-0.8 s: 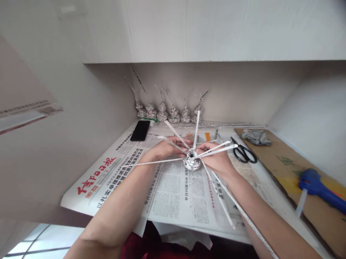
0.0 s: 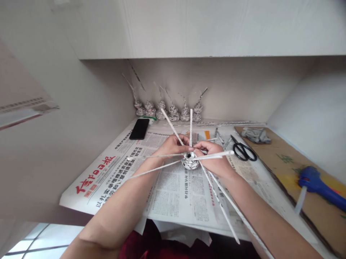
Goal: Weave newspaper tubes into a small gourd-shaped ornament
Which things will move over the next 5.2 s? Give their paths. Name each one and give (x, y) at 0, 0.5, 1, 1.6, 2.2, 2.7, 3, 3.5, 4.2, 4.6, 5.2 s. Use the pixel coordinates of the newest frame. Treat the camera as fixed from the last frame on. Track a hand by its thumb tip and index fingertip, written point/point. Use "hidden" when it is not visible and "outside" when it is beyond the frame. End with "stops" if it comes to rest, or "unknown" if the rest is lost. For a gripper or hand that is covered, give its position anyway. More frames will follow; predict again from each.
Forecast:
left hand: (196, 150)/(190, 147) (195, 149)/(188, 147) (190, 142)/(182, 141) (192, 144)/(184, 143) (193, 146)/(192, 145) stops
right hand: (195, 150)/(193, 150) (203, 149)/(196, 146) (200, 146)/(198, 148) (195, 144)/(196, 145) (195, 146)/(195, 141) (193, 146)/(192, 146) (194, 145)/(196, 151) (193, 146)/(195, 149) (194, 145)/(198, 147) (191, 145)/(193, 145) (191, 146)/(193, 146)

